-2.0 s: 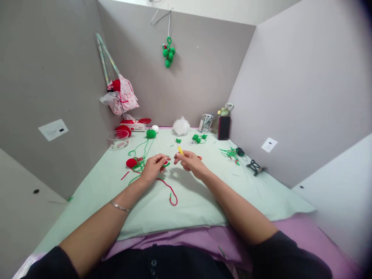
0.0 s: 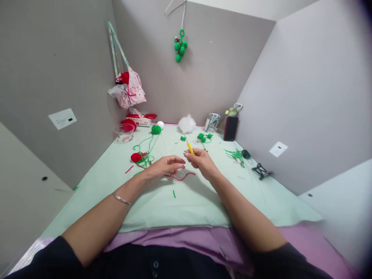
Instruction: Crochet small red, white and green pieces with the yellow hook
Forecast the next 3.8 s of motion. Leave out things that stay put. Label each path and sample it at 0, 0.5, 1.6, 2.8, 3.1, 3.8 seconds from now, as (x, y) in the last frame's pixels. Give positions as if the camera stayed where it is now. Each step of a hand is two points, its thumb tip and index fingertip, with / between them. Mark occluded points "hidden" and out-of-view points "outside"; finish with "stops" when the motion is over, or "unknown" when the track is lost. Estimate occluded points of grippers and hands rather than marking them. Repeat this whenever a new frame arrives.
yellow crochet hook: (190, 148) (191, 166) (186, 153) (189, 151) stops
red yarn end with crochet stitches: (183, 177) (181, 179) (179, 160) stops
left hand: (184, 163)/(185, 164) (176, 155)/(176, 154) (183, 163)/(181, 167) (179, 160)/(182, 160) (180, 159)/(179, 161) (183, 159)/(181, 162)
right hand: (184, 152)/(184, 157) (190, 175)/(192, 173) (178, 158)/(182, 162) (181, 156)/(181, 159) stops

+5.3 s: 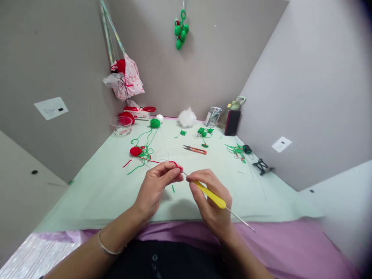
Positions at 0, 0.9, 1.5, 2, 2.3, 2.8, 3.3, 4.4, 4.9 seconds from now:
yellow crochet hook: (212, 195) (214, 184) (214, 173) (213, 180) (212, 175) (232, 177) (223, 170) (226, 184) (225, 183)
red yarn end with crochet stitches: (180, 170) (184, 180) (183, 189) (186, 186) (189, 183) (227, 191) (212, 179) (191, 182) (191, 183)
left hand: (183, 168)/(179, 170) (188, 180)/(182, 173) (185, 186)/(183, 183) (190, 185)/(187, 178) (187, 179)/(186, 175) (132, 116)/(135, 117) unknown
right hand: (192, 183)/(185, 180) (194, 183)/(188, 179) (202, 176)/(196, 181) (197, 181)/(190, 179) (202, 175)/(195, 177) (230, 177)/(224, 185) (219, 170)/(213, 171) (208, 180)/(201, 179) (206, 180)/(200, 179)

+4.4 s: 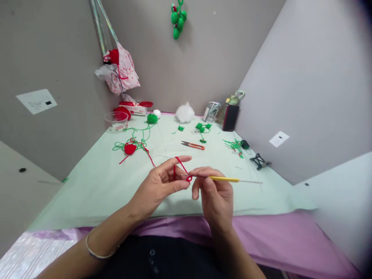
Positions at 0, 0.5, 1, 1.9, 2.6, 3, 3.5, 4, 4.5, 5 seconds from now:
yellow crochet hook: (224, 179) (223, 178) (207, 208) (215, 177) (218, 174) (217, 177) (220, 175) (218, 173) (217, 195) (219, 181)
left hand: (193, 183)/(192, 158) (190, 174)/(193, 160) (193, 177)/(188, 158) (192, 177)/(188, 156) (189, 177)/(188, 158) (189, 172)/(187, 158) (190, 175)/(188, 159) (190, 177)/(190, 162) (188, 176)/(186, 160) (191, 178)/(191, 164)
right hand: (205, 176)/(198, 175) (204, 176)/(198, 175) (193, 182)/(188, 174) (195, 173)/(189, 170) (202, 171)/(195, 171) (197, 173)/(190, 170) (200, 173)/(192, 172) (200, 170)/(195, 168) (194, 185)/(186, 178) (201, 176)/(193, 174)

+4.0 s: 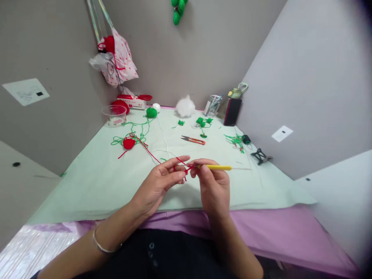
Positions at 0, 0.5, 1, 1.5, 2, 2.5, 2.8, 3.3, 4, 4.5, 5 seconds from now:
yellow crochet hook: (219, 167) (217, 190) (220, 176) (228, 180) (200, 199) (208, 191) (223, 166) (230, 176) (230, 170) (199, 199) (209, 189)
right hand: (200, 165)/(194, 163) (194, 180)/(185, 173) (201, 171)/(193, 169) (202, 174)/(195, 170) (190, 176)/(184, 171) (192, 172)/(185, 168) (206, 166)/(197, 167) (202, 171)/(193, 169) (207, 168)/(199, 167) (190, 176)/(184, 171) (192, 172)/(186, 168)

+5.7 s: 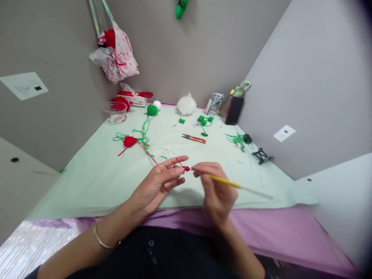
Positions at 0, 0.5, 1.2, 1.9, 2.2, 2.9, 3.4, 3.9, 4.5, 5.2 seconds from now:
yellow crochet hook: (224, 181) (197, 197) (199, 195) (219, 163) (196, 200) (196, 196) (218, 172) (216, 170) (220, 167) (220, 169)
right hand: (198, 173)/(190, 169) (189, 175)/(182, 171) (192, 174)/(184, 169) (204, 163)/(196, 164) (188, 178)/(180, 172) (189, 174)/(182, 168) (194, 169)/(187, 166) (198, 166)/(191, 165) stops

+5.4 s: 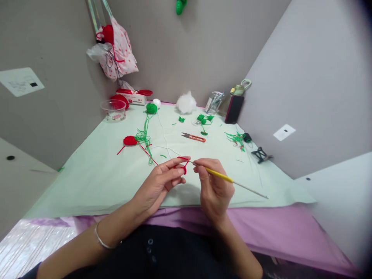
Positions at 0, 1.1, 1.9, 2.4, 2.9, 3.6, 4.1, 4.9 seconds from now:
yellow crochet hook: (219, 175) (227, 178) (223, 187) (227, 178) (223, 185) (203, 199) (207, 185) (221, 163)
left hand: (189, 169)/(190, 157) (188, 167)/(184, 166) (188, 168)/(188, 164) (187, 168)/(185, 167) (189, 167)/(185, 168) (194, 175)/(187, 156) (192, 171)/(185, 154) (186, 165)/(189, 162)
right hand: (199, 167)/(194, 163) (205, 171)/(198, 167) (201, 175)/(195, 170) (205, 171)/(199, 168) (201, 176)/(194, 172) (192, 177)/(185, 172) (192, 171)/(186, 168) (210, 163)/(202, 167)

